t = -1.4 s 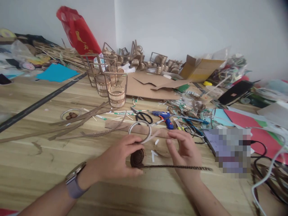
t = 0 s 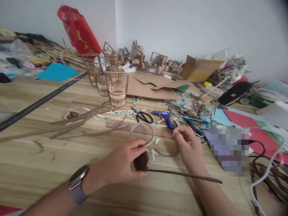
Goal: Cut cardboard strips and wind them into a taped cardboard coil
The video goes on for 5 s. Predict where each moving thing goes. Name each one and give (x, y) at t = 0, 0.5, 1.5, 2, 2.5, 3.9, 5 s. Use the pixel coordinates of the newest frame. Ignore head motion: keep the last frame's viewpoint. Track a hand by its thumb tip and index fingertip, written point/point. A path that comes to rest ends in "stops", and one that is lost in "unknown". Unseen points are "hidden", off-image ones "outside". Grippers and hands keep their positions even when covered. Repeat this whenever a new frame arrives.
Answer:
coiled cardboard strip: (141, 161) (144, 153) (145, 153) (146, 154) (147, 156) (147, 157) (143, 152)
small white tape piece: (176, 131) (156, 154) (154, 152) (154, 150) (152, 152) (153, 156) (148, 150)
left hand: (146, 177)/(150, 155) (146, 166)/(152, 146) (150, 166)/(155, 143) (150, 166)/(155, 146) (148, 166)/(155, 147) (145, 161)/(155, 150) (138, 154)/(149, 145)
right hand: (172, 132)/(171, 134) (159, 151)/(157, 151) (153, 156)/(152, 148) (152, 156)/(154, 149) (152, 155)/(153, 148) (155, 154)/(151, 144) (152, 155)/(149, 158)

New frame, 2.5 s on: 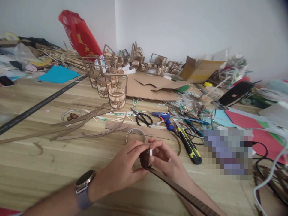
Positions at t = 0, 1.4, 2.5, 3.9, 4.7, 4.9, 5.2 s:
coiled cardboard strip: (145, 158) (146, 159) (142, 154) stops
left hand: (147, 168)/(153, 149) (144, 163)/(153, 152) (137, 156)/(147, 146) (137, 161)/(147, 152) (136, 159)/(146, 148) stops
right hand: (150, 157)/(151, 149) (153, 156)/(150, 146) (151, 157)/(148, 160) (151, 159)/(149, 166) (150, 155)/(145, 158) stops

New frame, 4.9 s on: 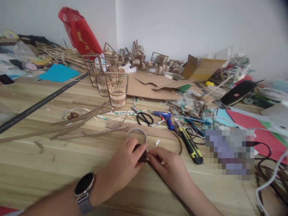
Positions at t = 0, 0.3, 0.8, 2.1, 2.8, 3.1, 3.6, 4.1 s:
small white tape piece: (147, 152) (147, 152) (147, 153) hidden (161, 140) (162, 142) (166, 142) hidden
right hand: (150, 154)/(146, 159) (150, 155)/(147, 160) (151, 155)/(148, 161) (154, 158)/(152, 163) (168, 143)/(166, 143) (169, 141)/(165, 143) (171, 141)/(165, 140) (169, 138)/(163, 138)

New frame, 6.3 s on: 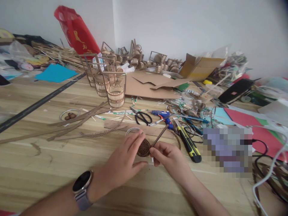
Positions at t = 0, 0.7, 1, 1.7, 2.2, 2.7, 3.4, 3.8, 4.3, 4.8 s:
coiled cardboard strip: (144, 148) (140, 150) (144, 153) (142, 150) (143, 150) (142, 151) (143, 149) (144, 149) (136, 145) (133, 140)
left hand: (141, 156)/(147, 136) (137, 155)/(145, 141) (135, 154)/(150, 145) (138, 153)/(145, 140) (139, 152)/(145, 135) (134, 153)/(146, 140) (139, 152)/(144, 136) (137, 153)/(148, 142) (139, 150)/(147, 137) (136, 148)/(139, 130)
right hand: (147, 148)/(153, 158) (143, 152)/(150, 162) (145, 152)/(152, 161) (145, 149)/(153, 160) (144, 150)/(151, 161) (145, 151)/(151, 162) (144, 151)/(154, 164) (142, 154)/(144, 162) (143, 151)/(143, 156) (145, 147)/(140, 147)

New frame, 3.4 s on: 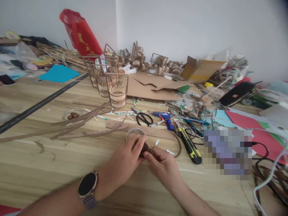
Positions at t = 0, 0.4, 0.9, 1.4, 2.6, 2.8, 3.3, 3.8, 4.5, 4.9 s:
coiled cardboard strip: (144, 149) (145, 149) (138, 145) (134, 140) (137, 156) (137, 157) (141, 163) (144, 165) (142, 150) (143, 150)
left hand: (140, 152)/(146, 137) (138, 153)/(150, 142) (141, 150)/(148, 138) (137, 148)/(141, 130) (137, 170)/(143, 147) (137, 170)/(143, 148) (140, 177)/(144, 158) (146, 184)/(151, 157) (148, 163)/(148, 142) (152, 164)/(150, 141)
right hand: (145, 151)/(155, 164) (143, 154)/(145, 162) (145, 151)/(144, 156) (146, 147)/(141, 148) (157, 144)/(154, 142) (161, 141)/(156, 137) (152, 145)/(149, 145) (153, 145)/(153, 149) (160, 148)/(156, 145) (155, 151)/(154, 148)

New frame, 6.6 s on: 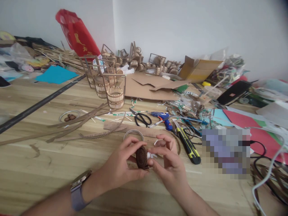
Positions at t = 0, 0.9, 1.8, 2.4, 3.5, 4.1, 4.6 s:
coiled cardboard strip: (142, 157) (143, 160) (138, 150) (139, 150) (139, 152) (140, 155) (138, 152)
small white tape piece: (149, 155) (151, 160) (146, 147) (146, 148) (146, 149) (147, 153) (145, 149)
left hand: (150, 174)/(149, 147) (148, 175)/(149, 149) (139, 155)/(142, 140) (139, 155)/(142, 141) (137, 157)/(142, 146) (137, 161)/(143, 146) (136, 157)/(140, 147)
right hand: (148, 159)/(147, 152) (147, 163)/(147, 155) (149, 155)/(145, 156) (149, 152)/(146, 157) (150, 156)/(147, 159) (151, 156)/(147, 159) (150, 155)/(145, 157)

